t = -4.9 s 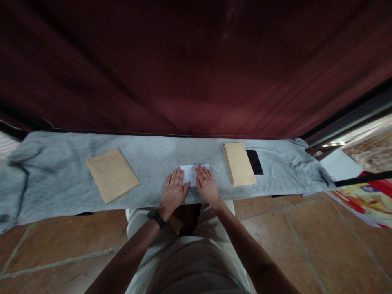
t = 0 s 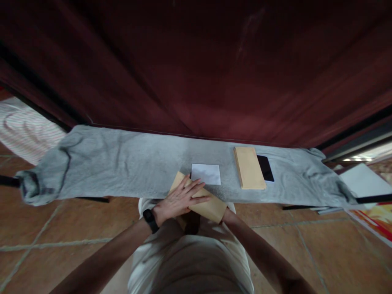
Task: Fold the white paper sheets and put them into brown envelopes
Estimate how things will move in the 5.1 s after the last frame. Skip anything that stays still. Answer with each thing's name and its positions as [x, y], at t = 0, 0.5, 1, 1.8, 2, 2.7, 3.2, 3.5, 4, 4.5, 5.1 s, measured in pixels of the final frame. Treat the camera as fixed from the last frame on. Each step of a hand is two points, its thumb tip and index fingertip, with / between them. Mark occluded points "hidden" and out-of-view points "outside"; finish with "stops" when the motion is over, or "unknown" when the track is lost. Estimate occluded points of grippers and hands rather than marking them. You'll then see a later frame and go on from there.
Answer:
folded white paper sheet: [206, 174] [206, 174] [206, 174] [204, 173] [205, 171] [213, 178] [211, 179] [217, 175] [206, 183] [202, 181] [206, 180]
brown envelope: [198, 198] [199, 198] [187, 188] [167, 176] [167, 177] [166, 178] [167, 178] [167, 178] [167, 179] [173, 179] [185, 179]
left hand: [191, 208]/[211, 199] [194, 198]/[217, 199] [181, 195]/[199, 182] [166, 188]/[171, 166] [166, 188]/[171, 166] [164, 188]/[171, 167] [165, 189]/[172, 168] [165, 190]/[172, 168] [167, 190]/[174, 168] [172, 191]/[180, 169] [183, 190]/[193, 170]

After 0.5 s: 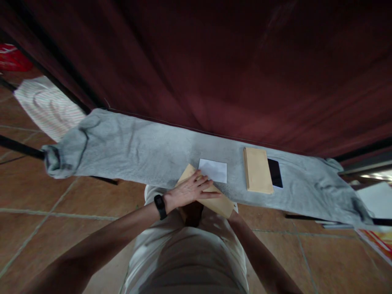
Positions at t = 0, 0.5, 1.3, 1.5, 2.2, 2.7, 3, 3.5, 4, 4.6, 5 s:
folded white paper sheet: [213, 171] [213, 171] [211, 169] [212, 167] [220, 176] [217, 176] [224, 172] [213, 179] [209, 177] [213, 176] [216, 176]
brown envelope: [205, 193] [193, 182] [175, 168] [175, 168] [174, 169] [175, 169] [175, 169] [175, 170] [181, 171] [192, 172] [196, 170]
left hand: [200, 192]/[223, 196] [187, 187]/[206, 177] [173, 178]/[180, 157] [173, 179]/[180, 158] [171, 179]/[180, 159] [171, 179]/[181, 160] [172, 180]/[181, 159] [174, 181]/[182, 160] [178, 183]/[188, 162] [188, 183]/[201, 165] [192, 180]/[204, 163]

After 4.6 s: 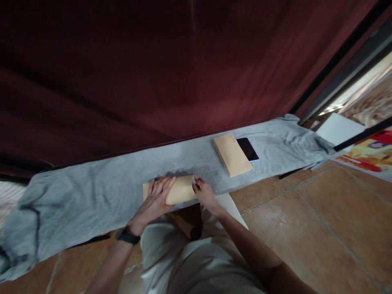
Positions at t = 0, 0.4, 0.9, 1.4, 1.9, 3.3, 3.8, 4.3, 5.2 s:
brown envelope: [170, 190] [172, 187] [179, 173] [179, 167] [185, 167] stops
left hand: [172, 202]/[174, 179] [174, 197]/[176, 175] [176, 188]/[163, 170] [195, 186]/[189, 181] [183, 188]/[177, 177] [186, 189]/[190, 183] [185, 193]/[191, 185] [186, 187]/[189, 177] [192, 170]/[196, 161]
right hand: [193, 185]/[190, 186] [196, 183]/[196, 177] [198, 176]/[198, 176] [196, 177]/[197, 176] [201, 183]/[201, 185] [197, 185]/[192, 183] [197, 183]/[193, 181] [188, 198]/[186, 185] [188, 197]/[185, 184]

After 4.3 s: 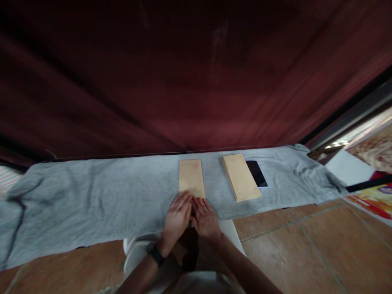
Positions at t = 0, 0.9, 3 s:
left hand: [190, 205]/[195, 194] [197, 186]/[202, 177] [202, 205]/[202, 190]

